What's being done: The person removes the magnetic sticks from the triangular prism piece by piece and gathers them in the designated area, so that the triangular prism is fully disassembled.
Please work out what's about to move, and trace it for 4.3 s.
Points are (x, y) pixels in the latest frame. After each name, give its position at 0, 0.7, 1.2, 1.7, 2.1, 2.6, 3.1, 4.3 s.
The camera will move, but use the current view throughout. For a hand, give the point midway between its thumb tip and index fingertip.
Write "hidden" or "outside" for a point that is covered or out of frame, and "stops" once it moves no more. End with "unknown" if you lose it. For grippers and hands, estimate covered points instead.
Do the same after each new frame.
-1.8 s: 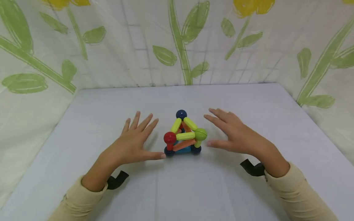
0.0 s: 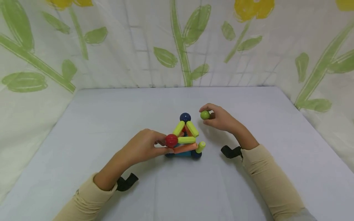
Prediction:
short yellow-green magnetic stick: (192, 129) (192, 129) (192, 129) (192, 127) (212, 127) (215, 130) stops
short yellow-green magnetic stick: (201, 147) (201, 147) (201, 147) (201, 147) (201, 147) (201, 147) (201, 147) (209, 149)
right hand: (200, 117) (198, 116) (202, 117) (189, 132) (209, 128) (214, 131) (206, 139) (209, 149)

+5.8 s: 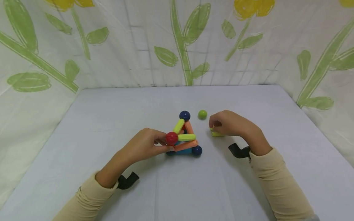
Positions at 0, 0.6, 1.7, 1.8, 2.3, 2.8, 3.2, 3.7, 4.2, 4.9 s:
short yellow-green magnetic stick: (187, 138) (186, 140) (216, 139) (217, 139) (218, 138) (219, 138) (220, 138) stops
long orange magnetic stick: (186, 145) (186, 145) (186, 145) (186, 145) (186, 145) (186, 146) (196, 157) (230, 124) (240, 126) (239, 127)
right hand: (210, 130) (186, 143) (216, 140) (218, 141) (221, 140) (191, 148) (199, 155) (233, 124) (244, 126) (240, 123)

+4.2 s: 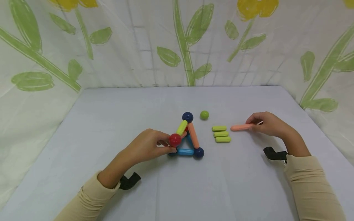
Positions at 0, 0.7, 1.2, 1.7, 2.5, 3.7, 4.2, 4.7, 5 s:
long orange magnetic stick: (194, 136) (194, 136) (193, 136) (195, 137) (200, 136) (237, 124) (240, 134) stops
left hand: (172, 150) (172, 150) (173, 149) (173, 150) (173, 150) (168, 146) stops
right hand: (246, 127) (243, 124) (192, 126) (191, 125) (198, 126) (228, 127) (236, 136) stops

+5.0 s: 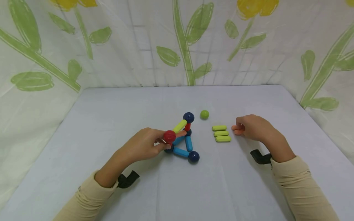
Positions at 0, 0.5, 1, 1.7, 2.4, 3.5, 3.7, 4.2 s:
short yellow-green magnetic stick: (180, 126) (180, 126) (177, 130) (180, 135) (214, 145) (222, 144) stops
long orange magnetic stick: (239, 132) (243, 133) (250, 133) stops
right hand: (238, 133) (219, 128) (175, 131) (177, 137) (213, 147) (222, 146) (213, 140) (185, 119)

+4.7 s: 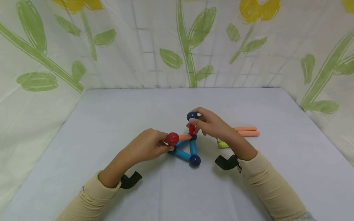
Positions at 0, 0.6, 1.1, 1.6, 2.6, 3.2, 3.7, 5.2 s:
dark blue magnetic ball: (192, 117) (214, 106) (219, 112) stops
short red magnetic stick: (192, 130) (192, 130) (192, 130) (192, 130) (192, 128) (194, 122) (210, 114) (228, 150)
right hand: (188, 119) (210, 106) (215, 113) (215, 114) (187, 130) (189, 122) (205, 117) (230, 152)

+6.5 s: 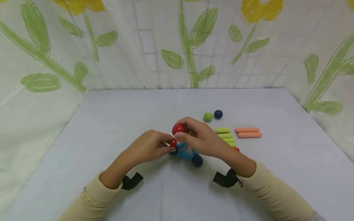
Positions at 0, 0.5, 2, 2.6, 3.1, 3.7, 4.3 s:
long orange magnetic stick: (185, 138) (185, 138) (185, 138) (184, 138) (185, 137) (195, 125) (237, 136)
red magnetic ball: (179, 130) (222, 101) (228, 115) stops
right hand: (173, 134) (216, 101) (227, 111) (187, 138) (183, 140) (194, 130) (235, 140)

